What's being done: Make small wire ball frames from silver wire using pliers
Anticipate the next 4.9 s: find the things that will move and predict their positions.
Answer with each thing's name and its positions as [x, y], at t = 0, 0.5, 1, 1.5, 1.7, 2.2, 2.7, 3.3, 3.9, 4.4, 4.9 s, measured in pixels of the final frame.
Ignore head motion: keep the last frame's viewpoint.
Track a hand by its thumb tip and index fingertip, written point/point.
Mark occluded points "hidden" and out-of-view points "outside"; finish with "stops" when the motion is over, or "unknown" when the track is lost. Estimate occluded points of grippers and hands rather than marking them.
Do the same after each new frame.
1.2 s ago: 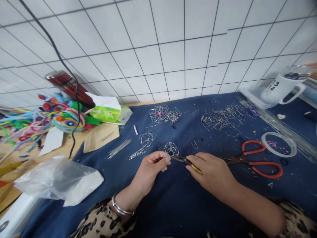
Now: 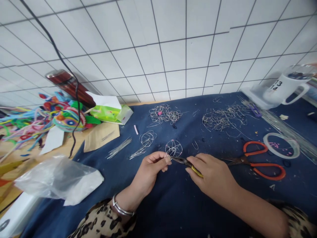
right hand: [190, 168]/[187, 160] [189, 169]/[187, 163] [186, 169]/[187, 167] [185, 168]/[185, 162] [186, 168]/[185, 162] [188, 168]/[191, 172] [190, 167]/[195, 178] [189, 164]/[187, 171] [189, 162]/[189, 171] stops

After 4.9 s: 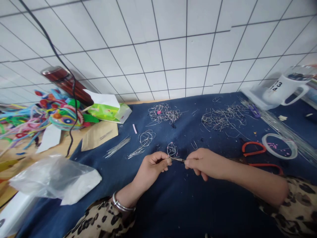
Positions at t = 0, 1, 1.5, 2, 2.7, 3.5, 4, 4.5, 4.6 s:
small silver wire ball frame: [172, 151] [172, 151] [174, 152] [175, 150] [173, 150] [174, 152] [174, 159] [176, 161] [176, 161]
left hand: [171, 160]/[171, 162] [172, 160]/[172, 162] [172, 160]/[172, 162] [170, 157]/[171, 160] [167, 153]/[168, 157] [167, 155]/[167, 159] [168, 158]/[168, 161] [169, 160]/[169, 162] [169, 161]/[169, 163]
right hand: [188, 162]/[189, 171] [189, 161]/[198, 172] [188, 160]/[199, 168] [188, 159]/[197, 167] [190, 163]/[188, 157] [192, 160]/[189, 153] [190, 162]/[185, 153] stops

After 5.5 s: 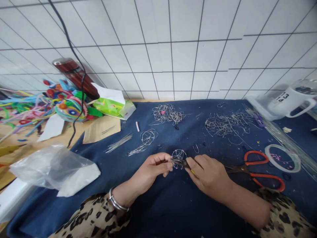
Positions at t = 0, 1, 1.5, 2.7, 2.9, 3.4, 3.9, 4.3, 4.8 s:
small silver wire ball frame: [179, 159] [178, 160] [178, 163] [180, 164] [180, 167] [180, 170] stops
left hand: [174, 164]/[173, 165] [171, 162]/[172, 165] [171, 161]/[171, 167] [172, 163]/[172, 169] [172, 165]/[172, 170] [172, 167]/[172, 173] stops
right hand: [190, 170]/[188, 160] [189, 171]/[187, 161] [191, 168]/[188, 158] [198, 163]/[189, 158] [198, 164]/[189, 159] [196, 165]/[188, 158] [194, 166]/[187, 159] stops

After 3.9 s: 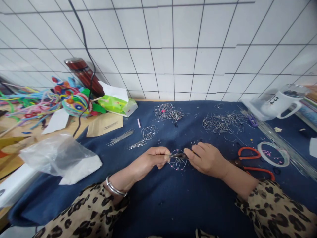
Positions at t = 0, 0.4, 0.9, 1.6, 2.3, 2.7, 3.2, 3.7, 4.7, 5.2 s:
small silver wire ball frame: [178, 160] [178, 160] [178, 159] [178, 160] [178, 161] [178, 161] [178, 161] [179, 159] [170, 146] [169, 142]
left hand: [170, 157]/[169, 162] [170, 157]/[169, 162] [172, 155]/[170, 161] [171, 157]/[170, 162] [170, 157]/[170, 163] [170, 157]/[170, 162] [170, 157]/[170, 162] [172, 157]/[173, 161] [168, 148]/[169, 150] [169, 148]/[170, 152]

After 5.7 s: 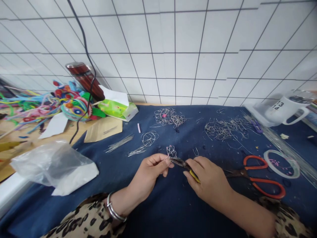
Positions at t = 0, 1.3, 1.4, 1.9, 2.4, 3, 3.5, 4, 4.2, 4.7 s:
small silver wire ball frame: [171, 153] [171, 156] [171, 156] [172, 156] [173, 157] [172, 160] [172, 160] [171, 158] stops

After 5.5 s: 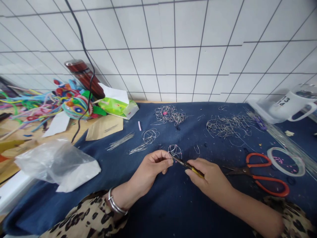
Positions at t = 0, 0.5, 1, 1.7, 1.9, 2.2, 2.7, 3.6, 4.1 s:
right hand: [189, 171]/[186, 170] [189, 170]/[185, 168] [189, 171]/[185, 168] [189, 170]/[187, 162] [191, 170]/[189, 160] [192, 169]/[189, 159] [191, 169]/[189, 160] [190, 170]/[188, 164] [192, 171]/[189, 164]

